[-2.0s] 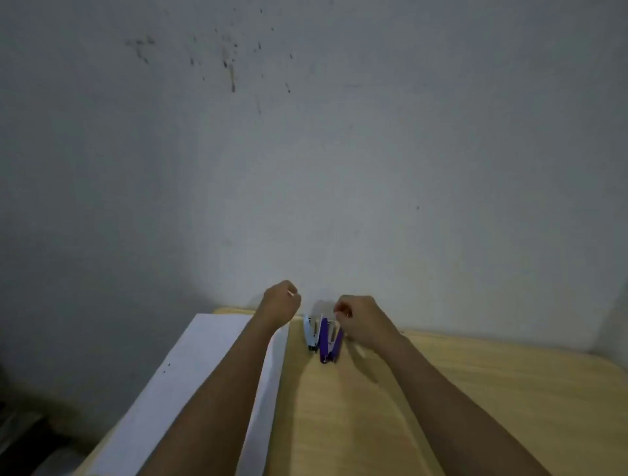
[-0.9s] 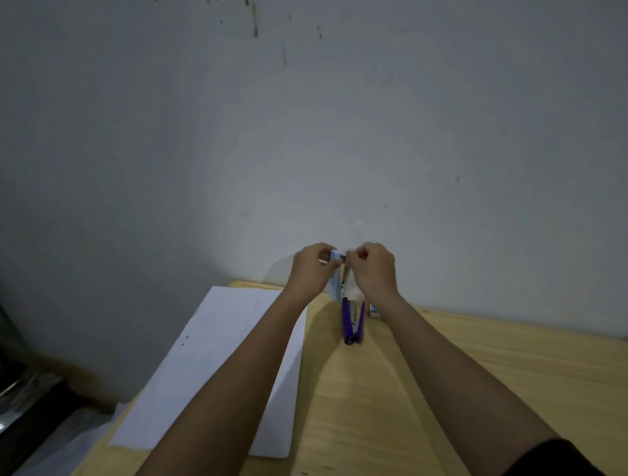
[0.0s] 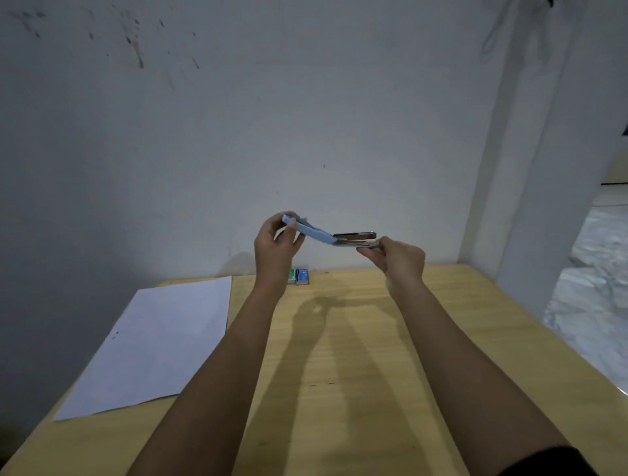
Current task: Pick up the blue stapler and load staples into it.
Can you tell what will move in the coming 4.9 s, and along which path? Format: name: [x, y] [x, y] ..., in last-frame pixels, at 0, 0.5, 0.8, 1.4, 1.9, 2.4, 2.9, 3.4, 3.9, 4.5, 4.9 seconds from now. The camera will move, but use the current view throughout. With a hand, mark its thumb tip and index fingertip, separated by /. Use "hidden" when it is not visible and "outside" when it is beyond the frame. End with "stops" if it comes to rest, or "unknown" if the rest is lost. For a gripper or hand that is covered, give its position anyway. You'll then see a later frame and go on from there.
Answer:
light blue stapler: [332, 238] [334, 271] [348, 274] [340, 285] [326, 281] [295, 290] [275, 300] [276, 303] [270, 304] [270, 305] [257, 325]
green staple box: [291, 276] [291, 276] [291, 276] [291, 276] [291, 276] [291, 276] [291, 276] [291, 276] [287, 277] [300, 260] [343, 316]
left hand: [292, 221]/[297, 217] [297, 260]/[297, 257] [343, 267]/[330, 283] [341, 287]/[333, 298] [333, 285]/[324, 284] [309, 288]/[293, 293] [275, 302]/[264, 298] [276, 307]/[263, 298] [270, 305]/[260, 304] [268, 306]/[259, 302] [283, 305]/[277, 297]
right hand: [375, 247]/[372, 246] [380, 260]/[377, 259] [367, 266]/[365, 263] [362, 273]/[360, 271] [357, 281]/[347, 278] [358, 289]/[345, 291] [309, 295]/[300, 295] [295, 282]/[292, 265] [283, 280]/[286, 279] [288, 262]/[293, 254] [341, 323]/[334, 309]

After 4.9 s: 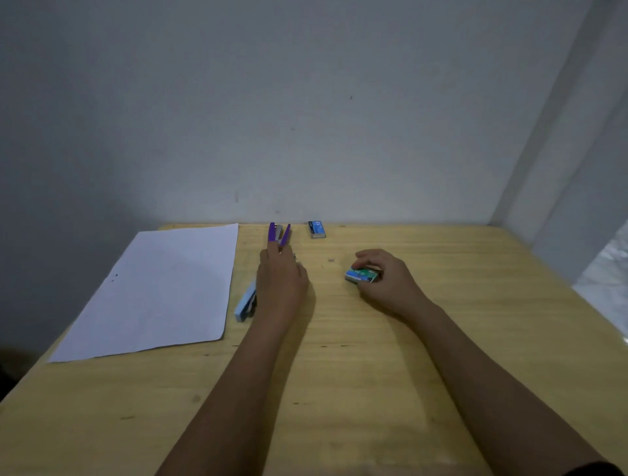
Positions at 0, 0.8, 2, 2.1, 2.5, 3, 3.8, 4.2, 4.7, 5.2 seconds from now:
left hand: [295, 259]/[290, 249] [349, 288]/[349, 269] [345, 293]/[337, 278] [345, 294]/[337, 278] [348, 297]/[338, 280] [345, 298]/[338, 280] [345, 297]/[340, 279] [345, 296]/[338, 279] [338, 287]/[339, 269] [336, 279]/[342, 266]
right hand: [359, 282]/[352, 267] [361, 286]/[365, 267] [369, 279]/[367, 259] [368, 279]/[366, 262] [338, 293]/[338, 291] [340, 291]/[343, 291] [341, 282]/[339, 282] [354, 268]/[350, 272] [389, 276]/[388, 266] [371, 288]/[366, 270]

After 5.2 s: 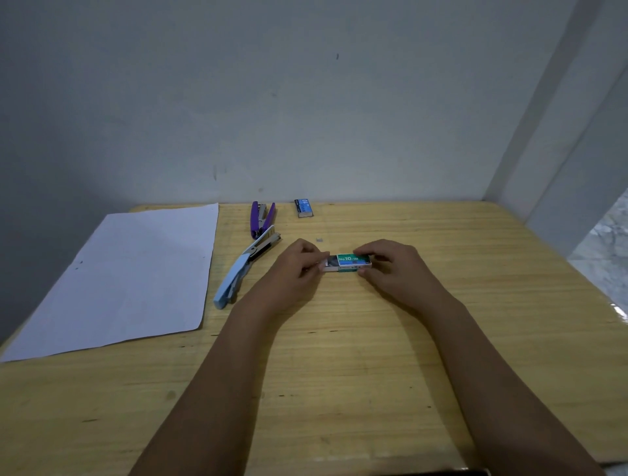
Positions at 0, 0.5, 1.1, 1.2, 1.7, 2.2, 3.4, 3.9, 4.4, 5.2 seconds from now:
light blue stapler: [246, 261] [246, 261] [246, 261] [246, 261] [262, 244] [306, 248] [308, 258] [310, 260] [311, 261] [327, 246]
green staple box: [350, 261] [344, 265] [342, 260] [345, 242] [344, 229] stops
small strip of staples: hidden hidden hidden hidden hidden hidden [347, 244] [342, 245] [333, 255] hidden
left hand: [322, 260]/[329, 246] [329, 263]/[331, 252] [316, 253]/[317, 233] [290, 238]/[285, 220] [255, 246]/[248, 243] [306, 242]/[303, 241] [327, 244]/[307, 262] [320, 247]/[309, 264] [324, 248]/[312, 262] [333, 235]/[316, 218]
right hand: [360, 268]/[354, 249] [352, 268]/[347, 254] [344, 265]/[344, 250] [347, 246]/[348, 237] [365, 222]/[367, 214] [370, 252]/[371, 251] [347, 245]/[345, 241] [340, 246]/[337, 237] [331, 257]/[326, 247] [367, 236]/[357, 237]

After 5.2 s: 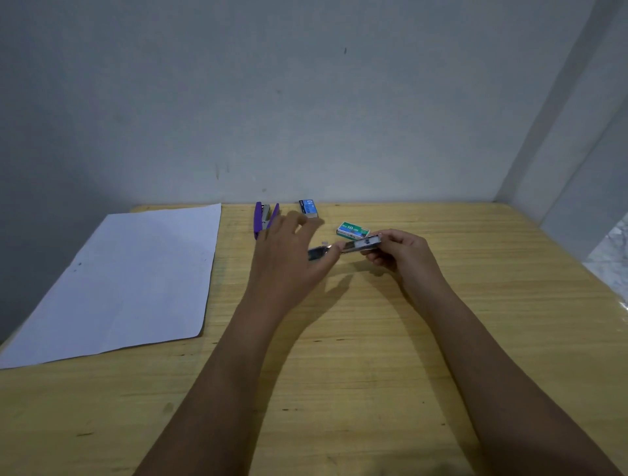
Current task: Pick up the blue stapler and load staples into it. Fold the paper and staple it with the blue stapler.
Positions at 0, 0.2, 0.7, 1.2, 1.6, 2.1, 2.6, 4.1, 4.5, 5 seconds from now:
light blue stapler: [334, 250] [344, 231] [351, 238] [335, 234] [318, 232] [198, 227] [200, 207] [412, 143] [419, 139] [414, 162]
white paper: [130, 278] [130, 278] [130, 278] [130, 278] [130, 278] [148, 274] [129, 254] [286, 207] [295, 211] [290, 218]
left hand: [340, 238]/[322, 220] [324, 227]/[311, 207] [334, 240]/[325, 232] [334, 233]/[331, 233] [233, 205]/[239, 212] [97, 273]/[74, 285] [32, 264]/[50, 274] [205, 149]/[182, 116] [209, 152]/[207, 154] [214, 157]/[197, 157]
right hand: [376, 238]/[365, 240] [395, 239]/[382, 234] [396, 213]/[381, 211] [344, 254]/[338, 220] [311, 250]/[307, 240] [203, 248]/[216, 246] [192, 230]/[203, 228] [360, 159]/[367, 150] [368, 153]/[379, 153] [359, 181]/[384, 175]

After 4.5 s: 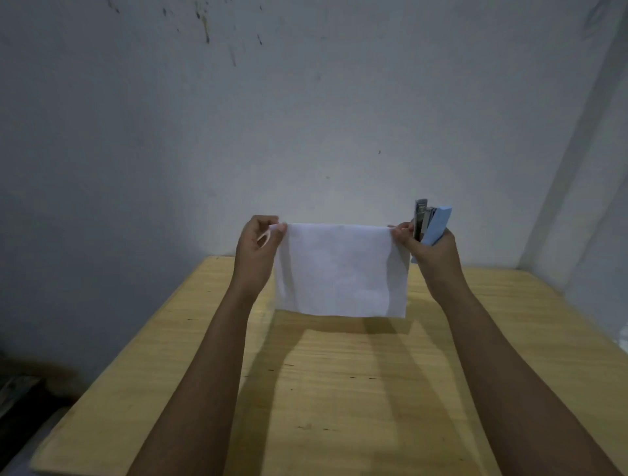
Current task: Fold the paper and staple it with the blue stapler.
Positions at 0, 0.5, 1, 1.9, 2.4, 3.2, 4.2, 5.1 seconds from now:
light blue stapler: [430, 226] [429, 240] [441, 255] [418, 280] [382, 297] [367, 306] [365, 310] [385, 305]
white paper: [341, 269] [337, 274] [348, 238] [346, 237] [328, 243] [341, 232] [343, 236] [240, 287]
left hand: [283, 225]/[282, 226] [286, 228]/[272, 227] [330, 257]/[334, 253] [353, 290]/[341, 268] [326, 275]/[329, 265] [340, 275]/[343, 269] [339, 276]/[345, 275] [196, 293]/[199, 285]
right hand: [395, 229]/[404, 230] [388, 249]/[408, 245] [403, 242]/[422, 249] [377, 280]/[397, 281] [382, 268]/[370, 289] [360, 276]/[346, 292] [359, 280]/[351, 296] [388, 275]/[372, 291]

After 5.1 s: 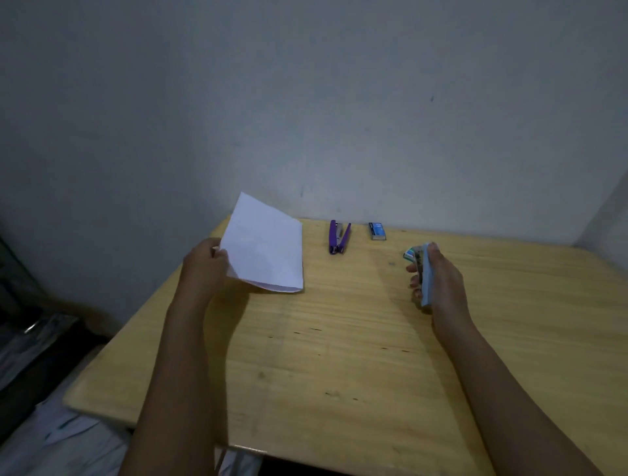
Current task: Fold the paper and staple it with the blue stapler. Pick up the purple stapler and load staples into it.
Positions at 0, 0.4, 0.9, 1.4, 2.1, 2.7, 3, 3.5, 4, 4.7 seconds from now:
light blue stapler: [424, 276] [380, 250] [305, 223] [301, 229] [314, 234] stops
purple stapler: [339, 238] [339, 238] [339, 238] [339, 238] [339, 226] [392, 242] [402, 251] [403, 249] [392, 243] [389, 262]
left hand: [220, 249]/[223, 241] [298, 253]/[281, 255] [280, 255]/[276, 239] [277, 253]/[275, 237] [278, 254]/[270, 243] [377, 230]/[375, 232] [390, 240]/[391, 225] [396, 235]/[398, 220] [337, 234]/[330, 218] [397, 256]/[388, 254]
right hand: [431, 243]/[410, 259] [377, 253]/[375, 246] [308, 233]/[311, 235] [305, 232]/[310, 232] [337, 239]/[351, 225] [375, 262]/[395, 225] [414, 254]/[418, 230] [425, 249]/[411, 256] [437, 261]/[431, 259] [433, 260]/[426, 255]

